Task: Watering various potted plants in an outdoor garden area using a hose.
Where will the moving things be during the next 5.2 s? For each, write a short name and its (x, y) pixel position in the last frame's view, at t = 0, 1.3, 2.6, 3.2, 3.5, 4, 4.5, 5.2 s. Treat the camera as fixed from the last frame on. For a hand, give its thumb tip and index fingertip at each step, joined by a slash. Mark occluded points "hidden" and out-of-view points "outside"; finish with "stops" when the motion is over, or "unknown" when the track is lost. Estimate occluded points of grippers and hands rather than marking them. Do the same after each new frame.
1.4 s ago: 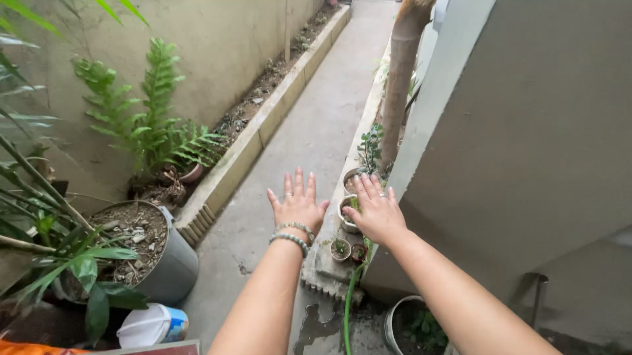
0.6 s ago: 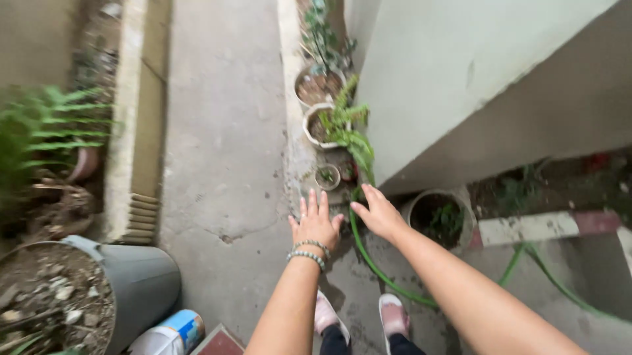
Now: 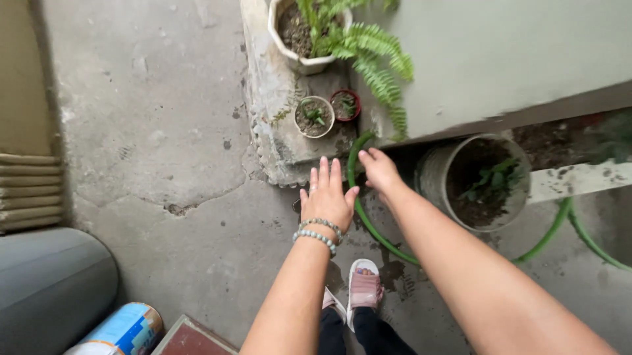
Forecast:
green garden hose: (371, 229) (370, 239) (371, 228) (374, 238) (374, 246) (372, 252) (372, 254) (371, 257)
left hand: (356, 190)/(335, 159) (356, 200)/(355, 186) (355, 189)/(347, 184) (362, 169)/(368, 174) (363, 168)/(365, 175) stops
right hand: (362, 151)/(368, 149) (358, 162)/(351, 158) (374, 154)/(368, 166) (371, 163)/(365, 170) stops

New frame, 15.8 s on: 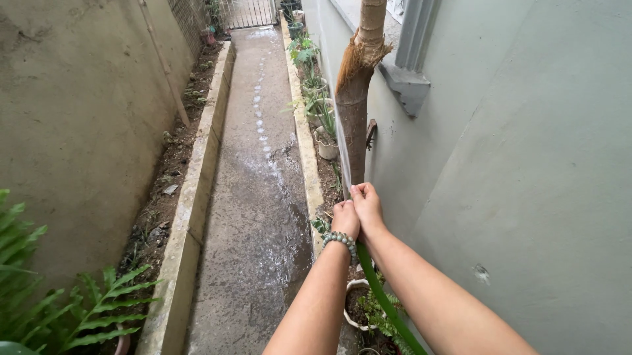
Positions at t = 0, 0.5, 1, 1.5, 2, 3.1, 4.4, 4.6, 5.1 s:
right hand: (353, 187)/(353, 193) (354, 188)/(354, 193) (357, 194)/(347, 204) (354, 194)/(344, 206) (354, 195)/(346, 206) (356, 191)/(346, 204) (359, 197)/(349, 210) stops

